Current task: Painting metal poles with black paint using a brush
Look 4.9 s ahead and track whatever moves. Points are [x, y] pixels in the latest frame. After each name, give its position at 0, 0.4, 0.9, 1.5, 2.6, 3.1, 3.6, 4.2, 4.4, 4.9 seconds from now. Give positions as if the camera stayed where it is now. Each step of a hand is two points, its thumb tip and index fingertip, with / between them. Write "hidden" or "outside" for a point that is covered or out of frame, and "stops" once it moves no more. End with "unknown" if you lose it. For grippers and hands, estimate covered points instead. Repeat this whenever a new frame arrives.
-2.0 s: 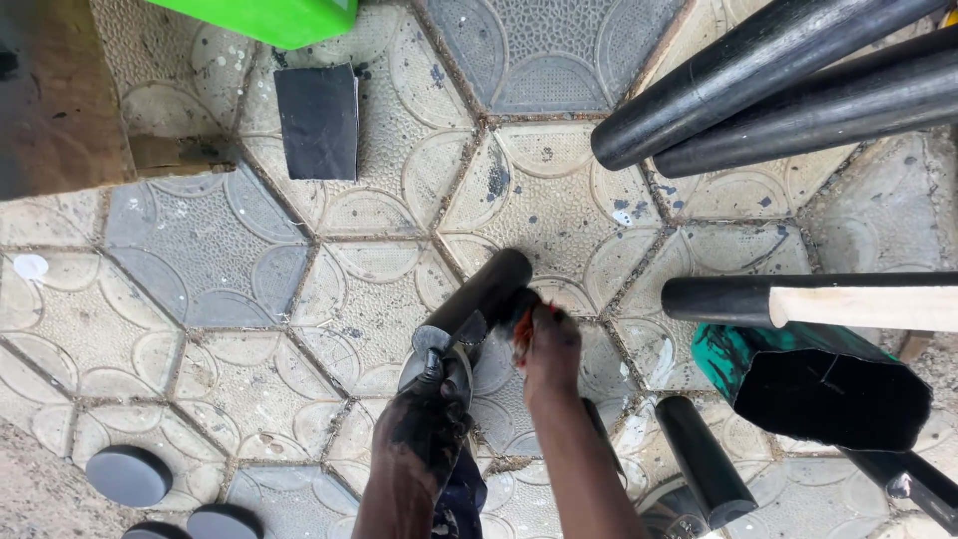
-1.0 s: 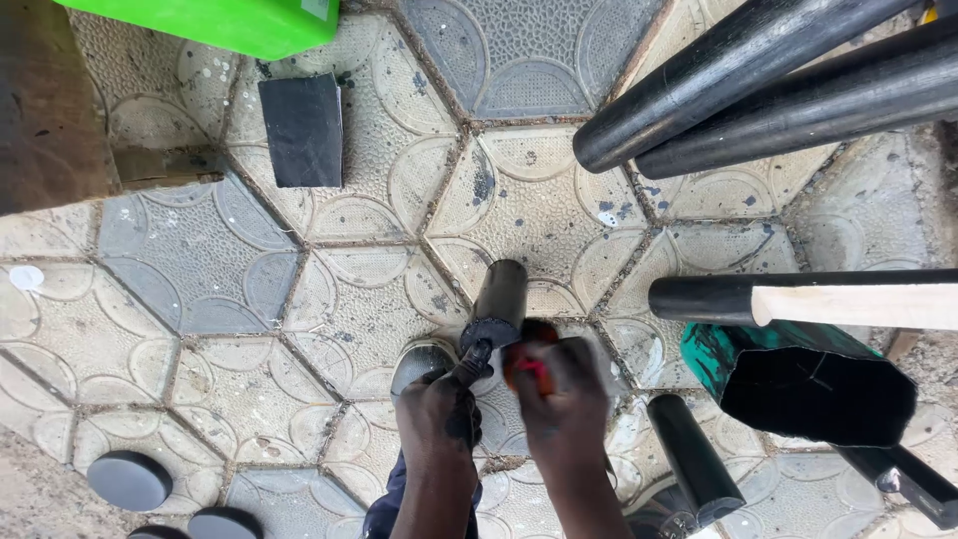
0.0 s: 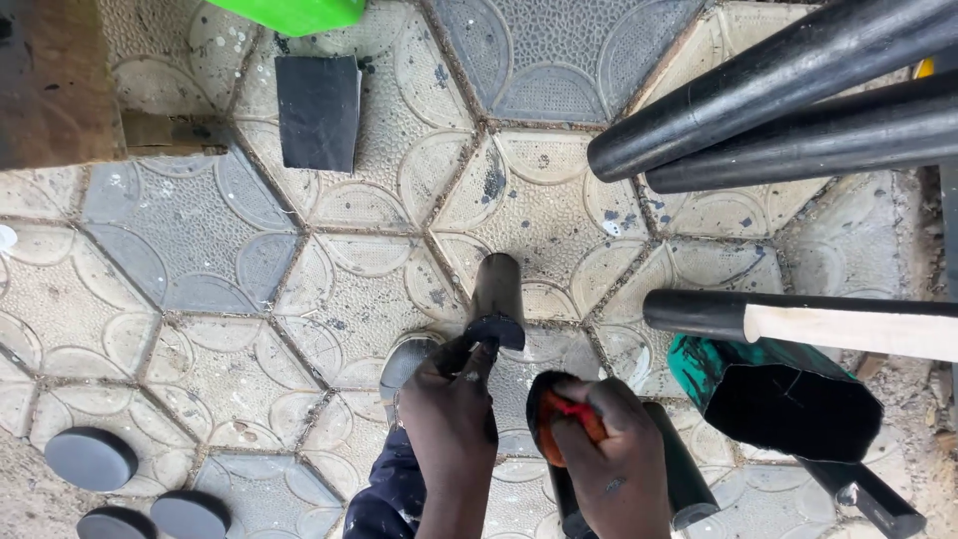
short black pole piece: [497, 301] [502, 308] [501, 314] [509, 318] outside outside outside outside stops
orange paint-soaked sponge pad: [563, 416] [578, 403] [600, 447] outside outside outside outside outside outside outside
left hand: [489, 340]/[491, 348] [480, 339]/[483, 331] [513, 369]/[453, 355] [528, 358]/[469, 327] outside outside outside outside outside outside
right hand: [567, 423]/[561, 396] [581, 394]/[587, 373] [611, 441]/[620, 422] outside/[695, 515] outside outside outside outside outside outside

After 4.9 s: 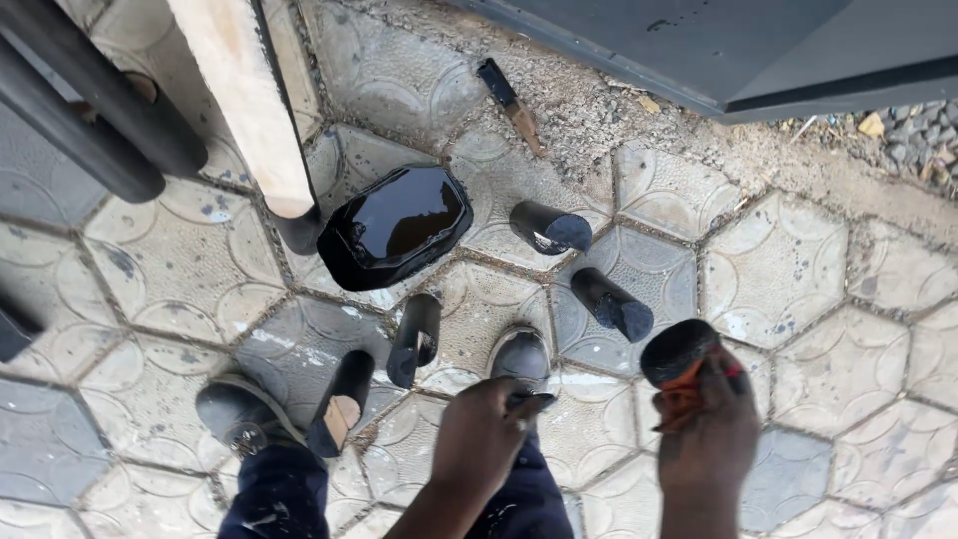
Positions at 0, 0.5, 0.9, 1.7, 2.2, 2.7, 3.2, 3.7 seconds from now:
short black pole piece: [611, 304] [610, 295] [613, 296] [630, 305] [627, 315] stops
orange paint-soaked sponge pad: [683, 367] [652, 281] [674, 315] [677, 376] [670, 354] [672, 352] [489, 290] [403, 321]
long black pole with a flat bare-wood side: [244, 97] [244, 97] [244, 97] [244, 97] [244, 97] [244, 97] [244, 97] outside
left hand: [552, 401]/[533, 404] [643, 318]/[617, 334] [633, 322]/[609, 347] [619, 331]/[598, 346] [602, 342]/[600, 331] [594, 332]/[594, 330] outside outside
right hand: [707, 358]/[714, 351] [643, 291]/[629, 291] [684, 308]/[650, 324] [688, 375]/[692, 386] [687, 358]/[691, 366] [694, 351]/[698, 361] [549, 243]/[513, 219] [450, 290]/[421, 261]

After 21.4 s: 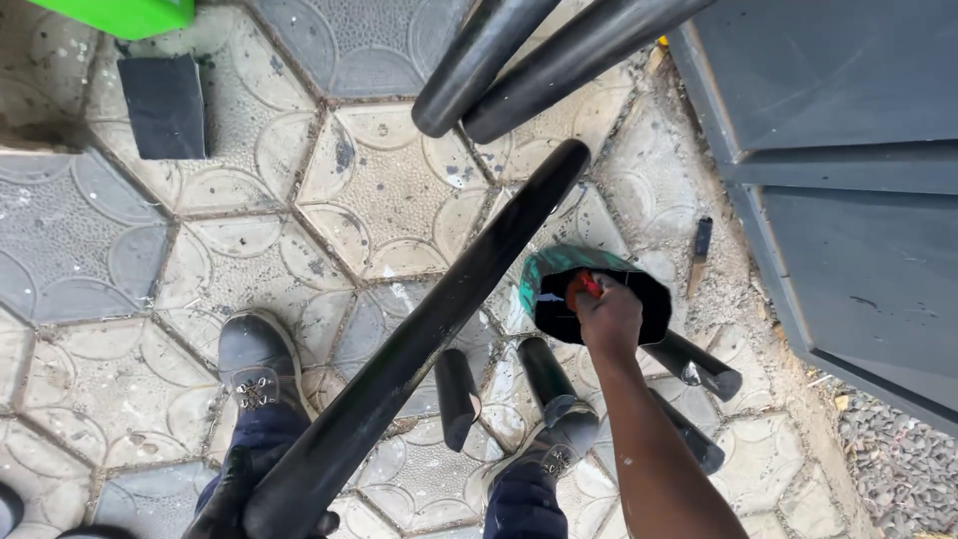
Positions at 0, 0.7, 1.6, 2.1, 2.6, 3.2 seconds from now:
orange paint-soaked sponge pad: [581, 290] [558, 314] [562, 319] [515, 275] [482, 264] [625, 144]
long black pole with a flat bare-wood side: hidden [423, 339] [423, 332] [422, 330] [397, 327] [390, 314]
right hand: [582, 297]/[587, 286] [585, 304]/[587, 313] [581, 322]/[584, 308] [505, 276]/[517, 260] [486, 280]/[476, 260] [628, 141]/[628, 123]

